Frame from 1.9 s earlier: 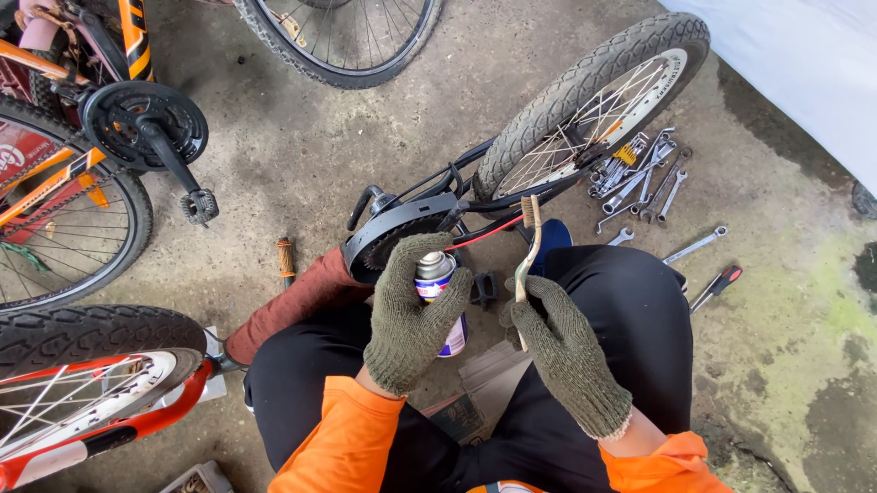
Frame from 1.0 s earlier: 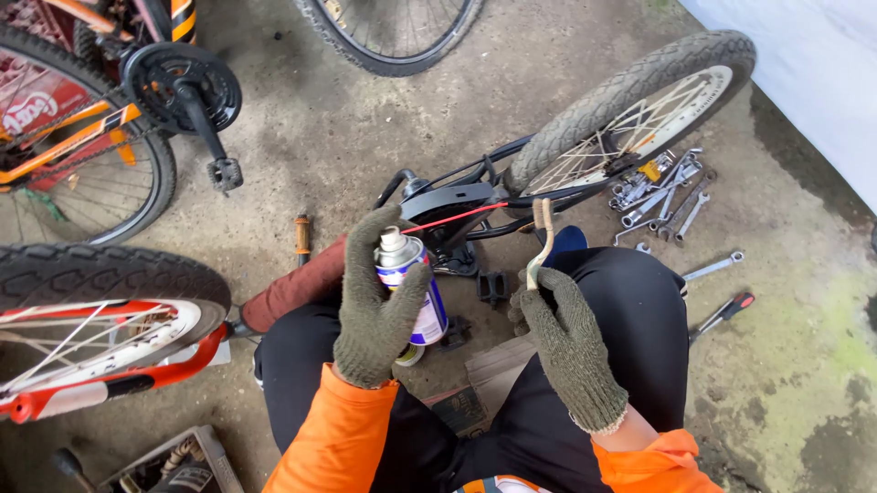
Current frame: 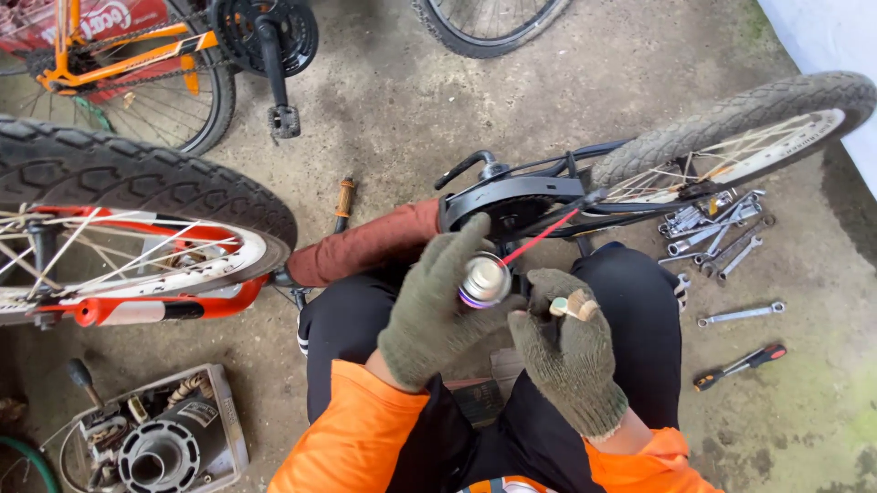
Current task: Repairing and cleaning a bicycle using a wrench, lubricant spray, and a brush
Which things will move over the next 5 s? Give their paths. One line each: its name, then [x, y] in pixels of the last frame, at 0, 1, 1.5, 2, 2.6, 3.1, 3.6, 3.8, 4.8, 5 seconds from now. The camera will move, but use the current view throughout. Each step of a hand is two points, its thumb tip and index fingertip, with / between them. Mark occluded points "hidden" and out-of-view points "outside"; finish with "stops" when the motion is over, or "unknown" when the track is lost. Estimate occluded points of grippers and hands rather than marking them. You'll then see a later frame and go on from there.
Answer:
lubricant spray can with red straw: [482, 282] [876, 286] [784, 268] [712, 284] [709, 298] [717, 294] stops
white and green toothbrush: [573, 307] outside [866, 279] [743, 275] [729, 292] [758, 261] [736, 231] [612, 200] [523, 63] [548, 36]
black bicycle crank arm: [460, 168] [460, 168] [460, 168] [460, 168] [460, 168] [460, 168] [460, 168] [460, 168] [491, 156] [512, 131]
left hand: [514, 311]/[489, 224] [828, 290]/outside [776, 295]/[838, 210] [777, 280]/[791, 218] [747, 289]/[762, 241] [797, 292]/[844, 242] [519, 217]/[510, 170] [476, 184]/[465, 137] [482, 167]/[511, 152] [496, 140]/[484, 125]
right hand: [518, 317]/[546, 277] [862, 292]/outside [804, 269]/[819, 272] [734, 283]/[742, 284] [701, 298]/[731, 296] [746, 285]/[757, 276] [741, 272]/[743, 248] [635, 241]/[636, 211] [549, 95]/[544, 74] [559, 78]/[561, 56]

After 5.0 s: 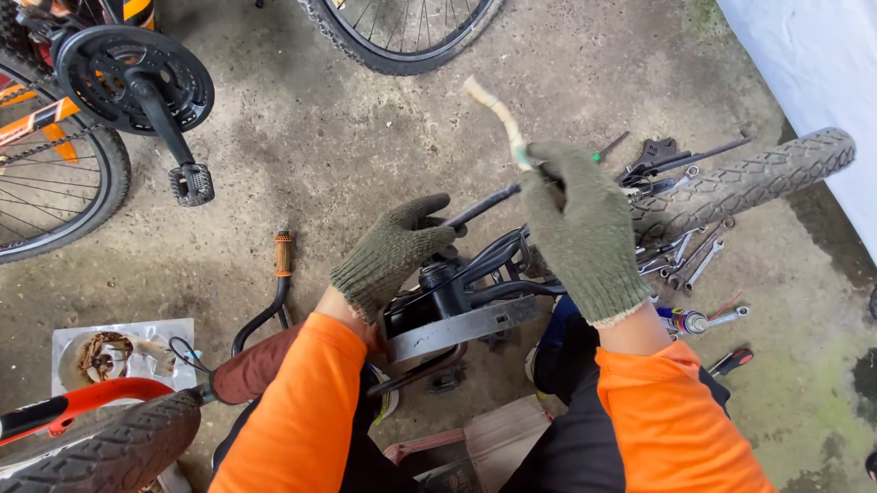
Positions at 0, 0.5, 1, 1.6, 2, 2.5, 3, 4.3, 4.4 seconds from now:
white and green toothbrush: [510, 127] [510, 220] [475, 255] [487, 262] [500, 261] [508, 215] [477, 230] [485, 229] [485, 228]
black bicycle crank arm: [473, 214] [420, 234] [420, 226] [426, 225] [423, 231] [425, 229] [421, 230] [427, 242] [427, 242]
left hand: [455, 238]/[438, 198] [448, 228]/[435, 207] [439, 209]/[442, 218] [453, 202]/[457, 213] [449, 209]/[452, 226] [446, 208]/[456, 219] [443, 206]/[453, 216] [416, 189]/[426, 174] [418, 189]/[428, 173]
right hand: [527, 183]/[528, 152] [555, 246]/[542, 227] [508, 256]/[503, 248] [522, 272]/[514, 262] [533, 271]/[507, 226] [531, 209]/[532, 144] [485, 206]/[481, 184] [503, 194]/[506, 179] [501, 194]/[504, 178]

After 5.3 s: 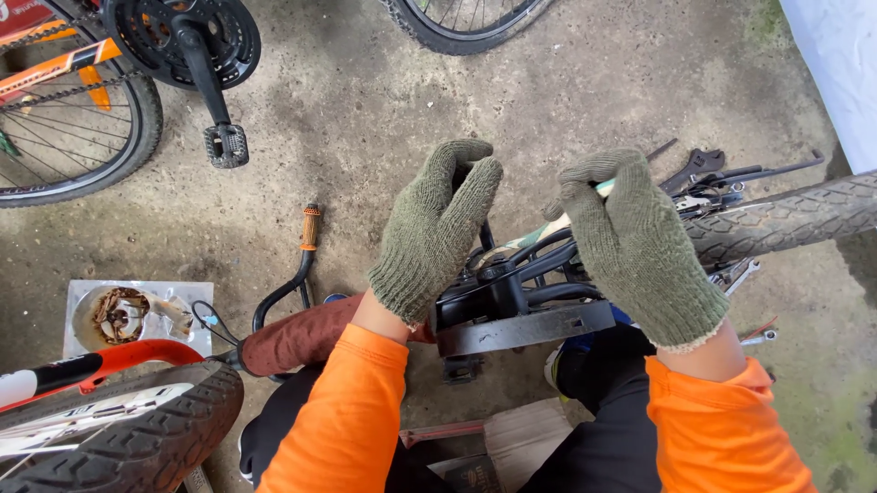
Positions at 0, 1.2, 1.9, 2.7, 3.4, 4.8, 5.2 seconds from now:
white and green toothbrush: [540, 233] [533, 234] [549, 226] [526, 239] [513, 244] [531, 230] [534, 227]
black bicycle crank arm: [485, 230] [484, 232] [480, 230] [480, 237] [479, 239] [476, 216] [476, 215]
left hand: [491, 175]/[490, 161] [486, 174]/[492, 162] [486, 172]/[489, 160] [489, 175]/[491, 170] [486, 175]/[490, 168] [486, 234]/[470, 229] [476, 230]/[479, 224]
right hand: [569, 197]/[580, 180] [546, 207]/[554, 192] [578, 192]/[589, 176] [548, 207]/[550, 191] [531, 214]/[534, 196] [551, 208]/[549, 190] [553, 194]/[559, 179]

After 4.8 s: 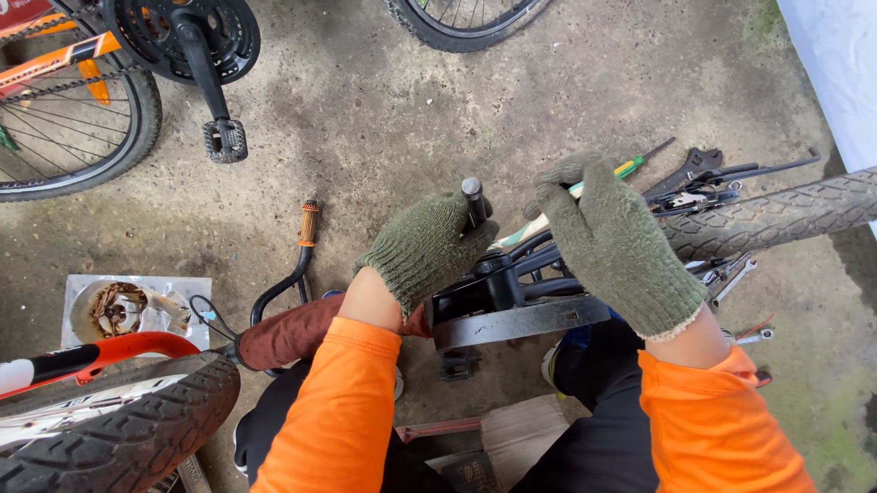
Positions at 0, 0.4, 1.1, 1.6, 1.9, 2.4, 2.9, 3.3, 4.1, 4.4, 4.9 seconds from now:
white and green toothbrush: [532, 227] [534, 224] [533, 222] [537, 223] [562, 217] [549, 219] [568, 214] [555, 216] [537, 225] [565, 216] [556, 220]
left hand: [486, 231]/[470, 226] [477, 227]/[480, 221] [467, 235]/[469, 223] [469, 240]/[465, 230] [463, 239]/[468, 225] [466, 242]/[469, 225] [462, 242]/[471, 226] [461, 240]/[470, 226] [464, 247]/[463, 244] [466, 242]/[456, 243] [470, 256]/[459, 250]
right hand: [552, 204]/[550, 187] [555, 191]/[560, 175] [555, 192]/[559, 176] [555, 195]/[562, 181] [596, 171]/[603, 158] [579, 180]/[587, 168] [610, 164]/[620, 151] [589, 172]/[603, 163] [567, 200]/[576, 189] [603, 178]/[613, 169] [596, 191]/[601, 177]

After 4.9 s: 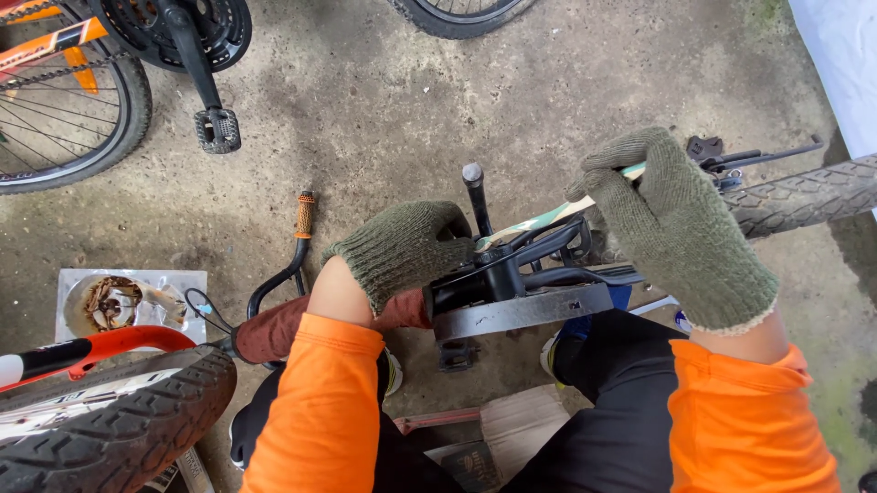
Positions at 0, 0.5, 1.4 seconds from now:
white and green toothbrush: [555, 214] [540, 222] [526, 224]
left hand: [467, 250]/[455, 244] [458, 255]/[464, 245] [481, 213]/[489, 182]
right hand: [596, 184]/[602, 170] [550, 212]/[551, 166] [534, 222]/[526, 217]

